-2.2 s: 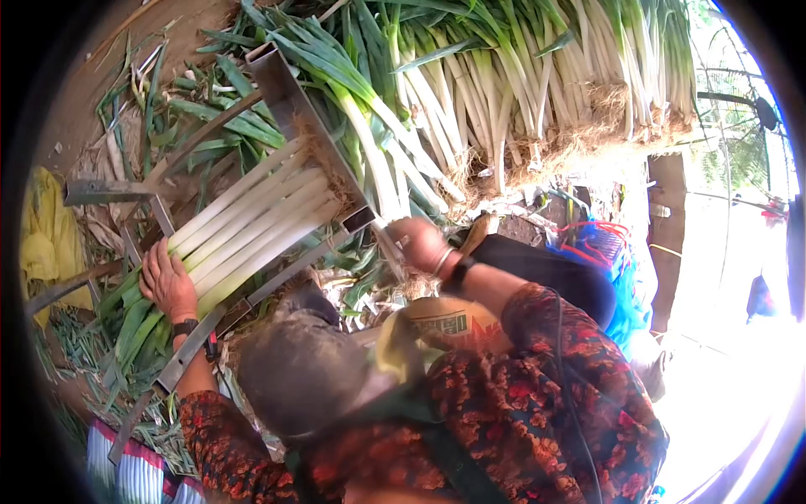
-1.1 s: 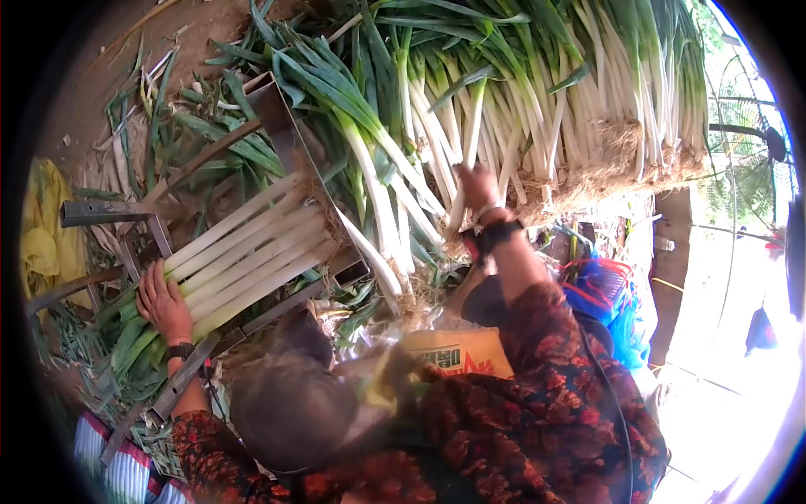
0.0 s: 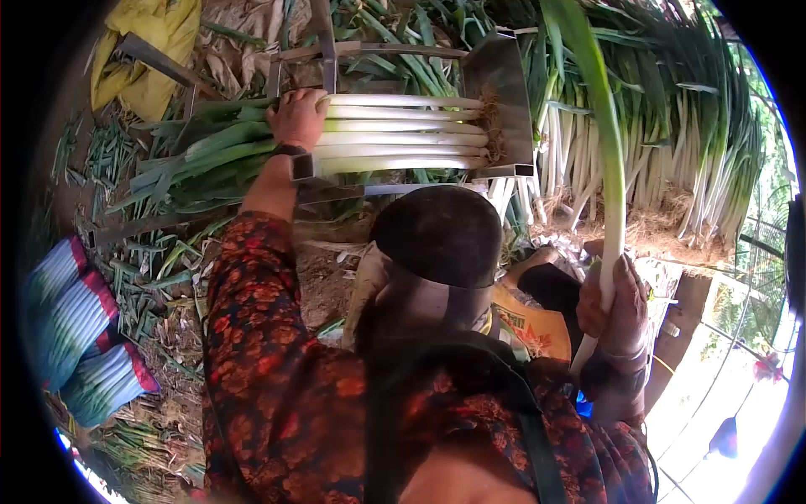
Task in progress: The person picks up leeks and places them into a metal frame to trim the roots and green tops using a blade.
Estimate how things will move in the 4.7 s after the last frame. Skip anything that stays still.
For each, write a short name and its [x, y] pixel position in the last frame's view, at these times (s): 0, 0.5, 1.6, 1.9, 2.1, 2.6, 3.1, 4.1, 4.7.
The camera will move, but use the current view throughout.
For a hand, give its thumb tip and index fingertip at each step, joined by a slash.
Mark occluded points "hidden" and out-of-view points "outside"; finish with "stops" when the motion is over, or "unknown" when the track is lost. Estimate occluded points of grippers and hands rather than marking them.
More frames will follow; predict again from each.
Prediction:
leek with long white stalk: [612, 176] [288, 59] [345, 92] stops
leek with long white stalk: hidden hidden hidden hidden hidden [612, 163] [519, 168] [569, 98] [353, 70]
thin pale leek: hidden hidden hidden hidden hidden [628, 167] [558, 175] [572, 151] [572, 151]
left hand: [324, 104]/[320, 93] [328, 105]/[324, 93] [316, 103]/[319, 81] [318, 101]/[317, 80] [309, 103]/[311, 82] [314, 101]/[317, 79] stops
right hand: [625, 258]/[592, 249] [355, 70]/[359, 51] [575, 181]/[560, 182] [616, 188]/[626, 187] [607, 199]/[615, 201] [596, 195]/[604, 207] [479, 226]/[472, 235] [581, 208]/[572, 191] [408, 74]/[405, 65]

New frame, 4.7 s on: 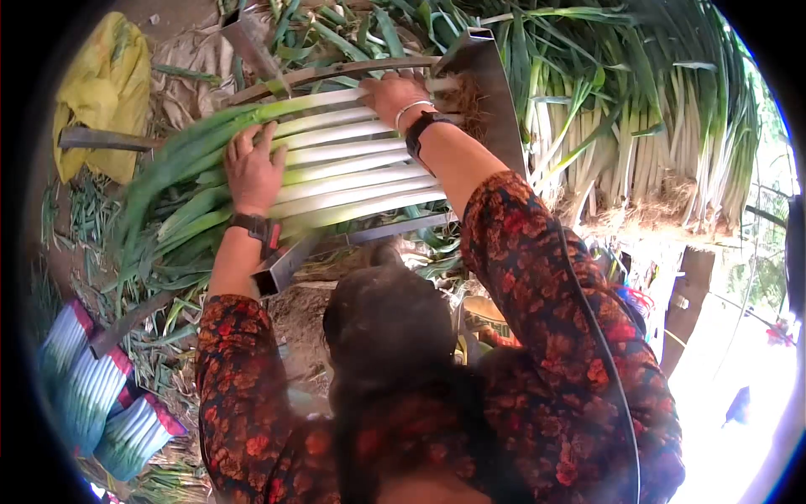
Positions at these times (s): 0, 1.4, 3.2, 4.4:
leek with long white stalk: hidden [564, 147] [407, 33] [309, 115]
right hand: [370, 99]/[366, 87] [525, 198]/[529, 197] [424, 132]/[433, 81] [396, 108]/[400, 112]

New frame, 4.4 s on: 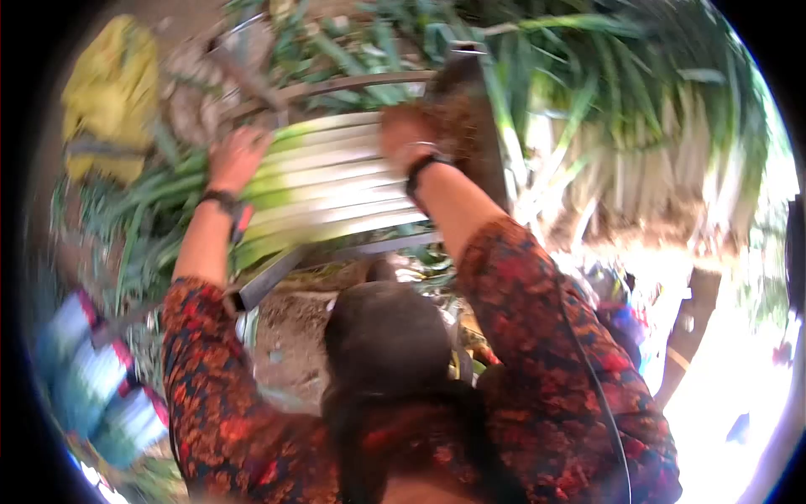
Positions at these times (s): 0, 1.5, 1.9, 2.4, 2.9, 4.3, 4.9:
leek with long white stalk: hidden [539, 147] [571, 130] [555, 89] [302, 100] [304, 117] [295, 113]
left hand: [268, 140]/[260, 131] [267, 137]/[259, 124] [264, 137]/[254, 121] [264, 136]/[256, 125] [264, 139]/[257, 127] [262, 134]/[250, 115] [233, 103]/[233, 100]
right hand: [389, 124]/[394, 128] [540, 182]/[532, 180] [575, 203]/[555, 197] [311, 337]/[282, 228] [335, 98]/[329, 85] [354, 123]/[348, 115] [343, 127]/[361, 98]

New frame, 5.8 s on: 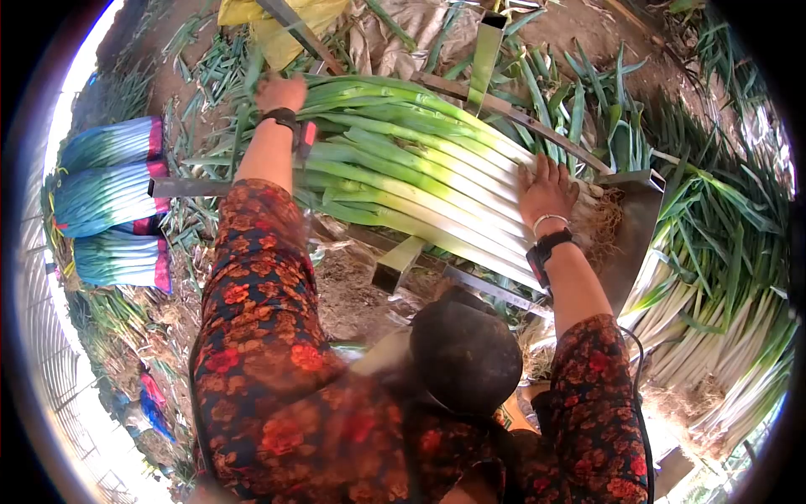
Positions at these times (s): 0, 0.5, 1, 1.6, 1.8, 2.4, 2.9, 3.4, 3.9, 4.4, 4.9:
bunch of leeks: hidden hidden [611, 266] [611, 266] [605, 271] [604, 281] [606, 265] [608, 271] [655, 335] [623, 383] [611, 382]
left hand: [290, 73]/[273, 76] [439, 114]/[441, 83] [454, 91]/[455, 70] [656, 397]/[661, 387] [653, 363]/[653, 354] [655, 366]/[653, 360] [653, 365]/[650, 362] [657, 358]/[654, 350] [657, 362]/[638, 353] [637, 422]/[639, 408] [623, 428]/[624, 414]
right hand: [524, 170]/[544, 155] [523, 167]/[544, 151] [523, 332]/[532, 310] [556, 342]/[556, 341] [554, 329]/[551, 336] [576, 322]/[578, 326] [587, 333]/[597, 334] [574, 334]/[584, 333] [637, 431]/[630, 415] outside/[561, 480] [519, 491]/[539, 467]

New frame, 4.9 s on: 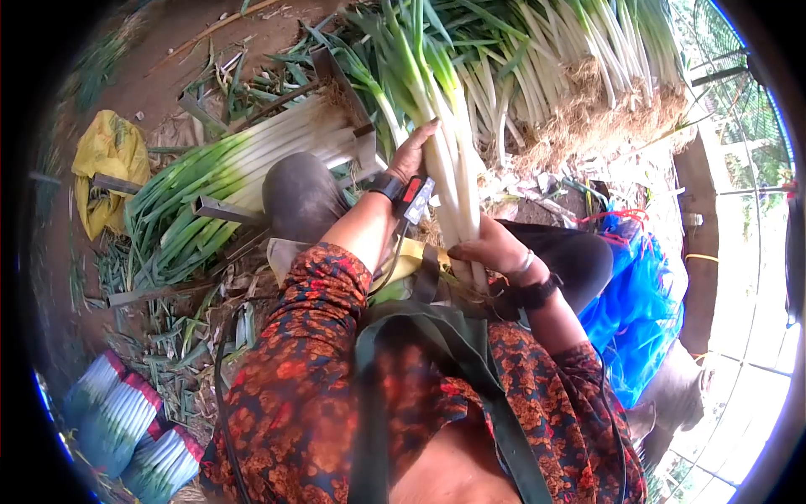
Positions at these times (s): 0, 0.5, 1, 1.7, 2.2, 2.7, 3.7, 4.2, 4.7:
bunch of leeks: [443, 139] [433, 165] [436, 167] [446, 159] [441, 84] [162, 148] [255, 156] [261, 161] [261, 161]
left hand: [438, 122]/[453, 126] [428, 146]/[435, 148] [427, 141]/[436, 141] [440, 149]/[452, 153] [383, 66]/[421, 67] [119, 175]/[139, 143] [245, 172]/[225, 151] [234, 162]/[226, 152] [230, 154]/[227, 148]
right hand: [455, 253]/[449, 225] [461, 145]/[462, 151] [446, 169]/[460, 180] [444, 237]/[455, 218] [490, 249]/[497, 195] [257, 137]/[246, 116] [292, 122]/[294, 121] [361, 69]/[358, 60] [448, 112]/[464, 111]

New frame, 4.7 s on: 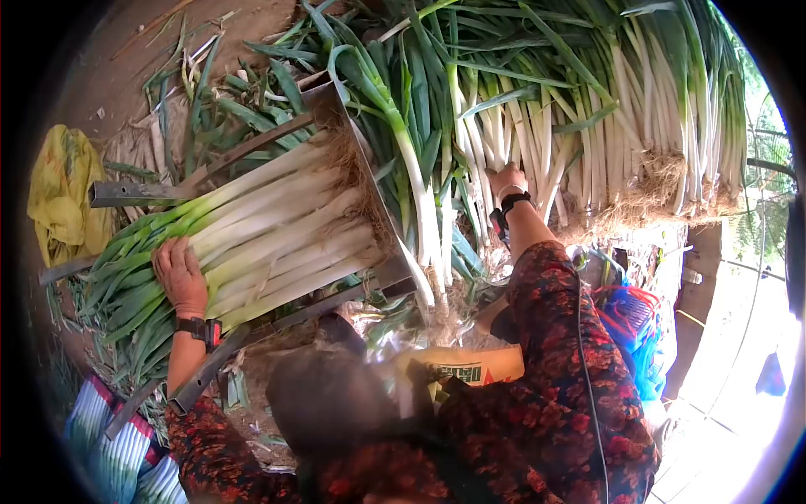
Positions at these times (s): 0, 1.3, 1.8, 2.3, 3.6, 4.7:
thick leafy leek: [495, 126] [539, 404] [122, 224] [207, 190] [200, 180] [200, 180]
leek with long white stalk: hidden hidden hidden hidden [492, 207] [503, 449]
left hand: [189, 249]/[183, 237] [186, 244]/[171, 226] [183, 245]/[175, 229] [187, 241]/[171, 218] [169, 230]/[162, 207] [443, 424]/[469, 439]
right hand: [489, 170]/[508, 169] [528, 486]/[541, 446] [164, 231]/[150, 206] [226, 184]/[228, 161] [489, 288]/[488, 291] [563, 489]/[576, 484]

